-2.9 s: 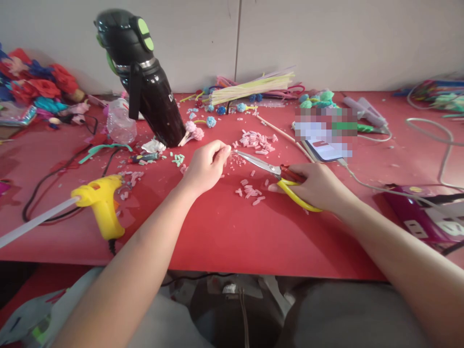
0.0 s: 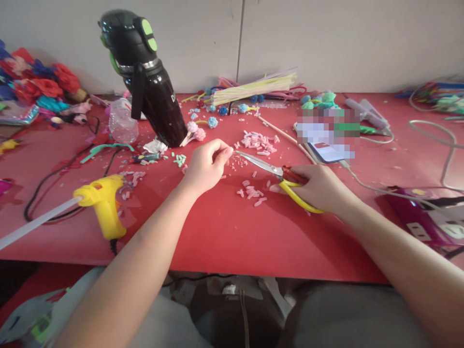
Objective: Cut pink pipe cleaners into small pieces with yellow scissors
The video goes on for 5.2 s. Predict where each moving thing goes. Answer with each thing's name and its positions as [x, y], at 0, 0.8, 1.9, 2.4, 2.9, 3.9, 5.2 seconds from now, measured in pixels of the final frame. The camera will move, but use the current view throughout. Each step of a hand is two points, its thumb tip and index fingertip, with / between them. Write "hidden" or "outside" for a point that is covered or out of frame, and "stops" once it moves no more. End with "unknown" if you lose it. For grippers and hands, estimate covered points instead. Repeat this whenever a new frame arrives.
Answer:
left hand: [235, 147]/[226, 161] [233, 150]/[228, 159] [233, 148]/[228, 158] [234, 148]/[228, 158] [233, 148]/[228, 158] [236, 145]/[226, 160] [238, 154]/[231, 169]

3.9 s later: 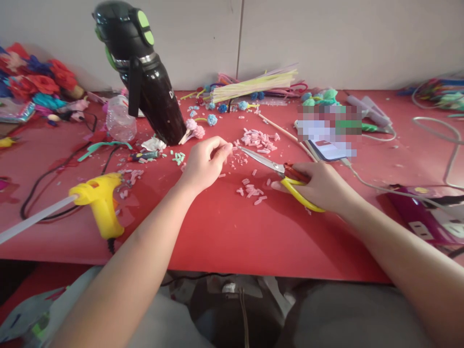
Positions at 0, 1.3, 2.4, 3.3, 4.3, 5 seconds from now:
small pink pipe cleaner piece: hidden hidden [233, 156] [234, 150] [234, 147] [234, 146]
left hand: [235, 142]/[226, 158] [238, 152]/[230, 167] [232, 156]/[227, 158] [241, 146]/[226, 163] [237, 142]/[226, 161] [237, 141]/[225, 160]

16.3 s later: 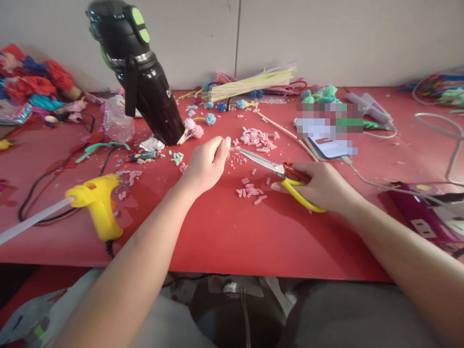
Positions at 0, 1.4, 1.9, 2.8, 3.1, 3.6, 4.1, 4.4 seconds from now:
yellow-handled scissors: [283, 174] [294, 157] [290, 158] [288, 167] [284, 173] stops
left hand: [234, 135]/[221, 160] [229, 144]/[235, 144] [232, 140]/[231, 141] [229, 152]/[226, 151] [231, 142]/[226, 157] [235, 141]/[227, 158] stops
right hand: [266, 184]/[305, 183] [274, 163]/[314, 172] [271, 165]/[312, 171] [270, 176]/[309, 178] [266, 182]/[308, 180] [264, 183]/[306, 180] stops

